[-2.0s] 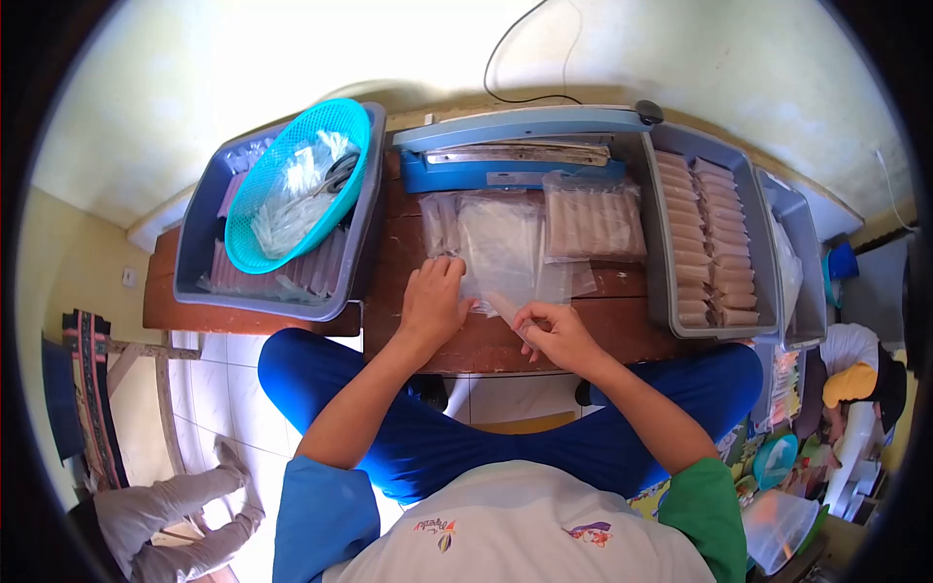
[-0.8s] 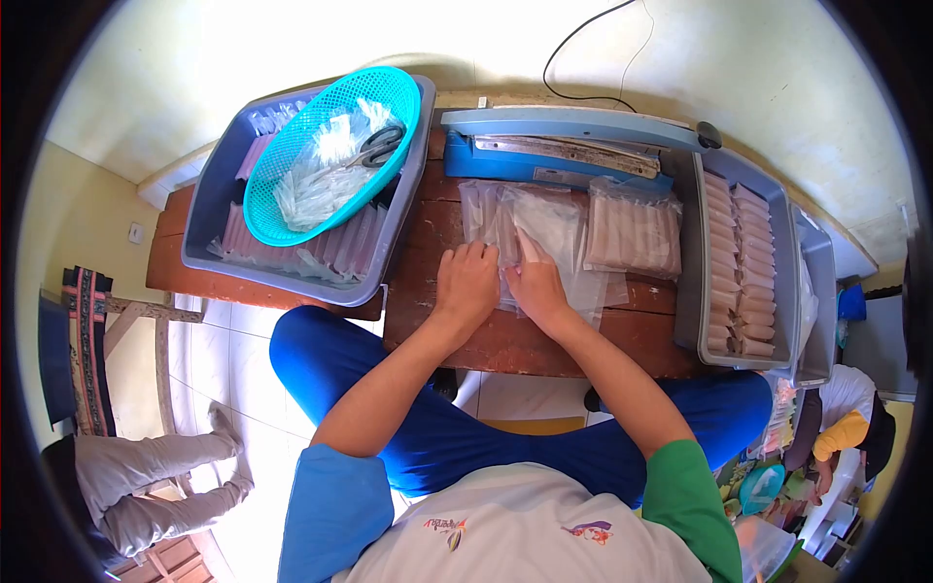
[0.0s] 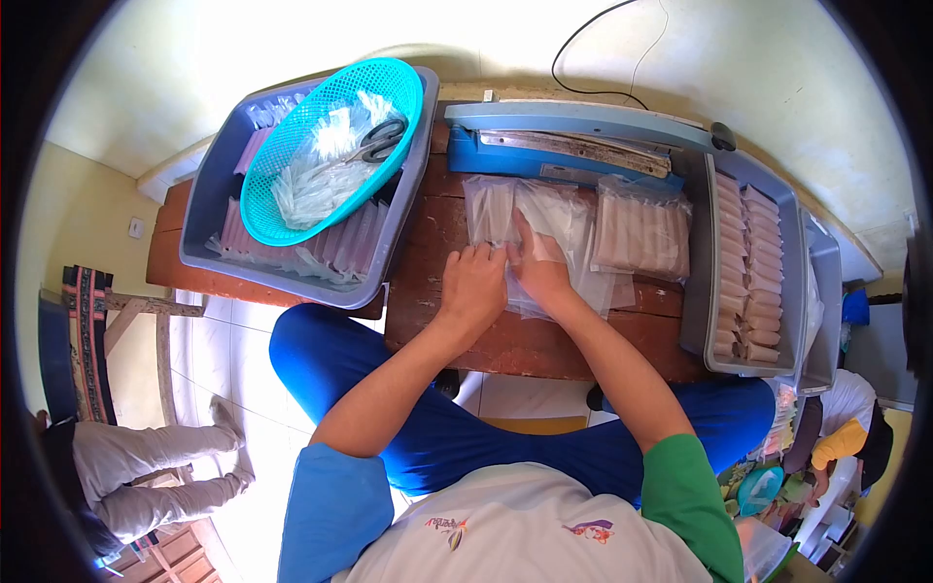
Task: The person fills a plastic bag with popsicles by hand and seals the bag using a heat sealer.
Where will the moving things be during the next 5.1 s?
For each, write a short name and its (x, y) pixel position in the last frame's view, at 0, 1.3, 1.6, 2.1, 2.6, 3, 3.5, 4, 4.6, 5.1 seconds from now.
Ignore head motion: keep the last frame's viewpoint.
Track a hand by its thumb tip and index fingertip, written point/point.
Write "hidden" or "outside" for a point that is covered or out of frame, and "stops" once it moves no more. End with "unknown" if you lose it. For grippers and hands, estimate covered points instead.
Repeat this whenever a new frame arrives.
wrapped brown popsicle: hidden hidden hidden hidden (742, 307) (746, 307) (757, 297) (637, 295) (540, 327) (538, 272)
left hand: (496, 272)/(497, 263) (511, 302)/(503, 293) (586, 311)/(572, 300) (721, 300)/(723, 292) (720, 295)/(719, 295) (734, 300)/(730, 290) (738, 302)/(726, 307) (592, 321)/(586, 294) (525, 271)/(519, 268) (525, 271)/(517, 269)
right hand: (509, 246)/(517, 209) (540, 301)/(544, 273) (615, 320)/(615, 307) (743, 307)/(743, 298) (747, 307)/(739, 303) (748, 303)/(755, 296) (771, 288)/(772, 267) (624, 306)/(617, 288) (544, 358)/(537, 327) (529, 281)/(541, 261)

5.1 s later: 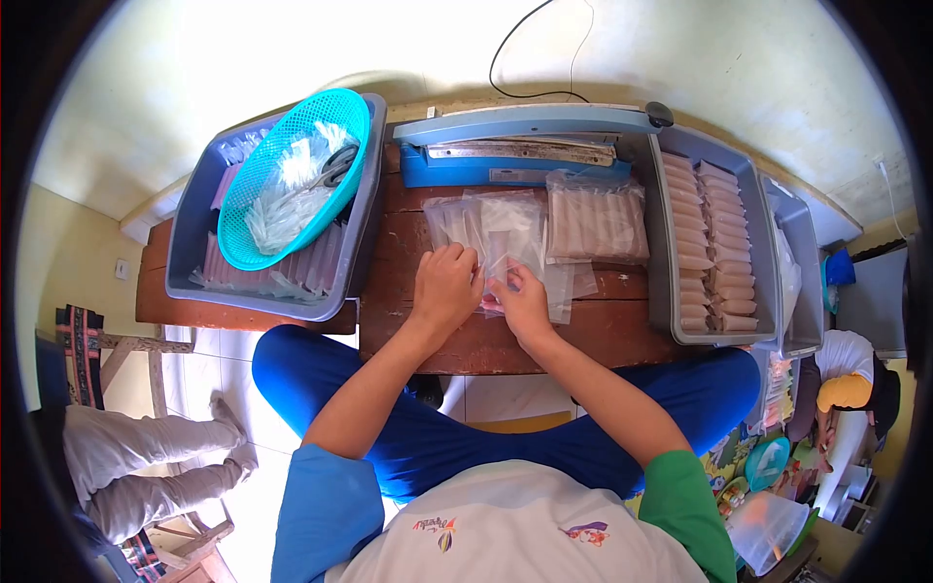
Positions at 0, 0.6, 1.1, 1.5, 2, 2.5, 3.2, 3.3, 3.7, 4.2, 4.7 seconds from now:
wrapped brown popsicle: (494, 271) (491, 244) (490, 235) (484, 232) (481, 231) (481, 232) (485, 226) stops
wrapped brown popsicle: hidden hidden hidden hidden hidden hidden hidden hidden hidden (701, 268) (682, 272)
left hand: (480, 271)/(472, 270) (479, 274)/(471, 273) (480, 277)/(473, 274) (483, 278)/(476, 275) (482, 281)/(476, 277) (481, 282)/(473, 277) (492, 302)/(491, 299) (515, 311)/(509, 309) (608, 296)/(602, 283) (693, 269)/(695, 261) (678, 262)/(676, 259)
right hand: (488, 281)/(499, 262) (505, 300)/(510, 283) (501, 269)/(495, 221) (500, 261)/(495, 207) (501, 255)/(492, 212) (505, 258)/(494, 220) (548, 295)/(542, 285) (561, 303)/(557, 292) (663, 294)/(665, 288) (710, 274)/(707, 264) (693, 272)/(684, 266)

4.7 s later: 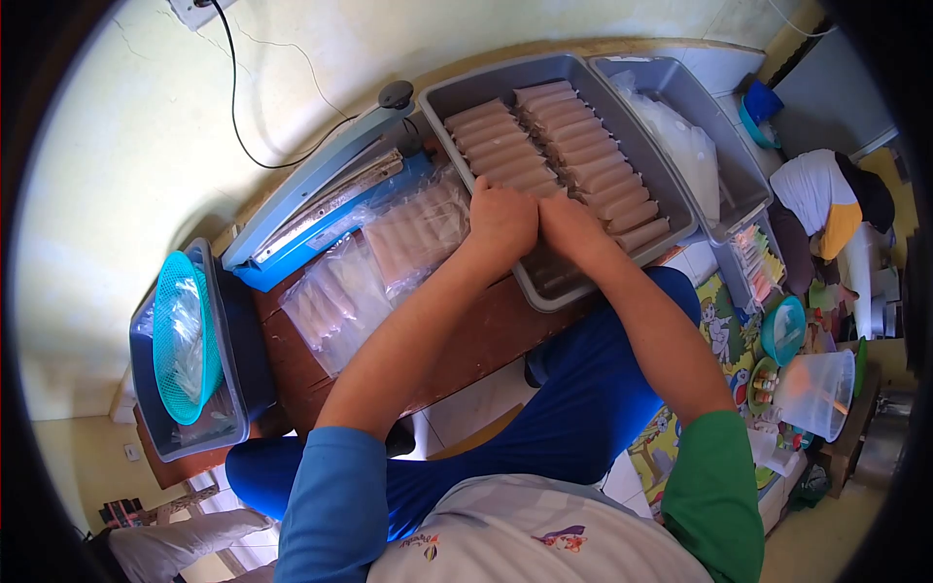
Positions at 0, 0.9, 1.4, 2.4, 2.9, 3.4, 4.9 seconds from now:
wrapped brown popsicle: (508, 237) (434, 292) (374, 332) (353, 325) (333, 309) (340, 300) (330, 301)
left hand: (518, 220)/(517, 216) (423, 308)/(420, 293) (359, 346)/(350, 330) (337, 331)/(333, 329) (338, 330)/(334, 328) (339, 331)/(334, 329) (351, 336)/(330, 310)
right hand: (548, 216)/(538, 215) (446, 291)/(423, 262) (401, 353)/(377, 328) (357, 341)/(357, 313) (372, 333)/(350, 306) (372, 316)/(335, 276) (356, 308)/(328, 280)

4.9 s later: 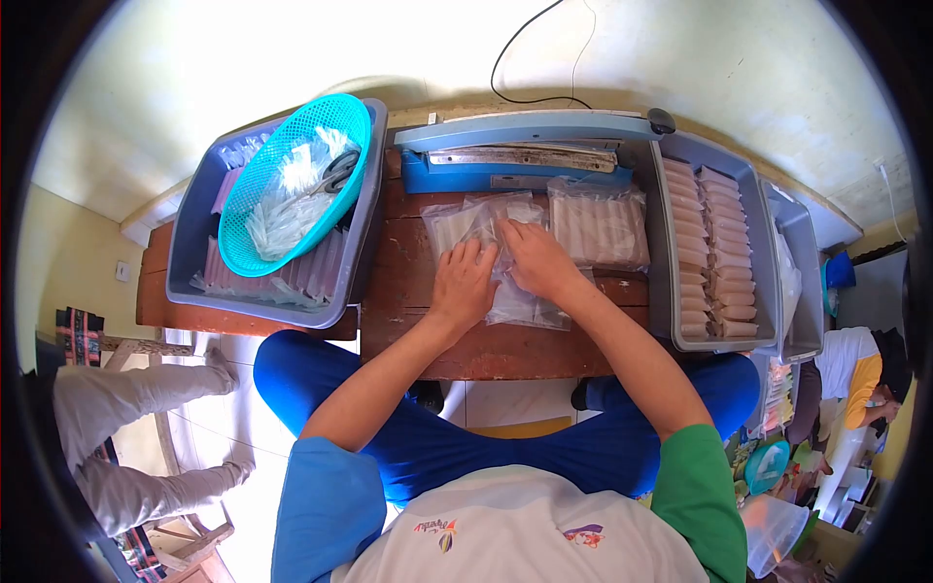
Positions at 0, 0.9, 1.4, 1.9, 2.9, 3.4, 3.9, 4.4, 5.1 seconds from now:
left hand: (496, 283)/(495, 249) (479, 264)/(491, 245) (477, 267)/(493, 230) (479, 262)/(473, 231) (491, 265)/(490, 233) (483, 265)/(486, 238) (480, 285)/(503, 257) (466, 302)/(491, 275) (633, 305)/(644, 289)
right hand: (511, 261)/(503, 221) (505, 261)/(506, 226) (506, 261)/(505, 224) (504, 262)/(507, 224) (510, 255)/(509, 223) (508, 253)/(505, 231) (530, 273)/(524, 264) (536, 294)/(533, 289) (665, 297)/(669, 292)

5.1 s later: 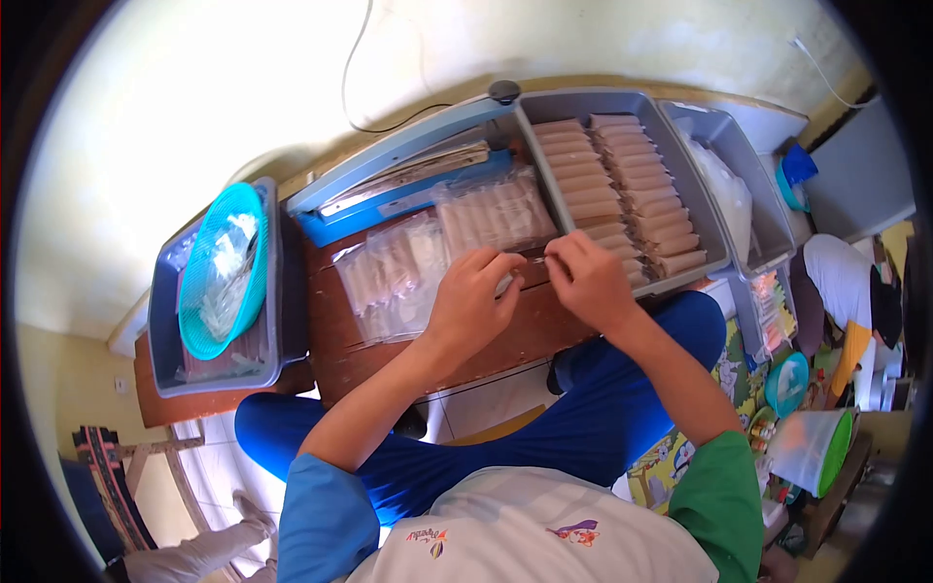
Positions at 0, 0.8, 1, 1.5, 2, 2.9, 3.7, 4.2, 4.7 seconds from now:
wrapped brown popsicle: hidden hidden hidden hidden (621, 281) (543, 244) (448, 346) (438, 317) (432, 296)
left hand: (516, 282)/(520, 262) (593, 273)/(594, 270) (593, 275)/(588, 273) (593, 279)/(592, 278) (593, 282)/(589, 278) (547, 275)/(533, 254) (410, 310)/(409, 293) (417, 300)/(409, 297) (421, 302)/(413, 301)
right hand: (553, 261)/(554, 256) (622, 266)/(617, 268) (623, 272)/(619, 272) (630, 280)/(626, 277) (633, 275)/(633, 267) (554, 261)/(541, 241) (463, 367)/(450, 341) (447, 336)/(445, 312) (443, 316)/(451, 306)

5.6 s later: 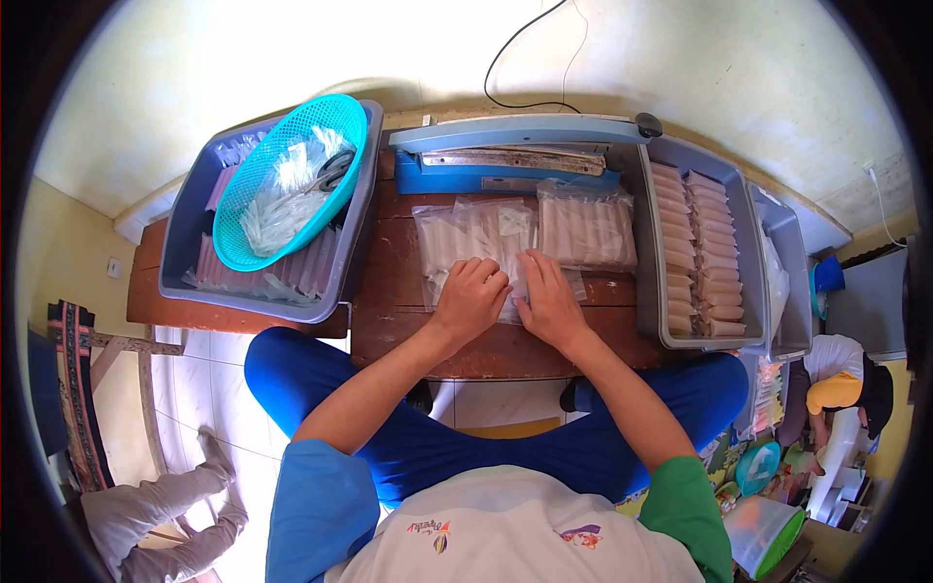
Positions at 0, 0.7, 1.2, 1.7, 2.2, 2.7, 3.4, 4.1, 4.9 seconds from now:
wrapped brown popsicle: (512, 262) (504, 247) (501, 241) (498, 239) stops
left hand: (507, 290)/(502, 285) (507, 289)/(503, 284) (506, 289)/(502, 284) (505, 290)/(501, 286) (500, 290)/(500, 286) (480, 274)/(491, 258) (476, 280)/(485, 275) stops
right hand: (522, 296)/(525, 255) (523, 273)/(516, 230) (526, 263)/(513, 229) (516, 265)/(511, 233) (513, 272)/(510, 232) (515, 264)/(511, 230) (506, 279)/(505, 245) (509, 274)/(509, 235) (505, 269)/(514, 225)

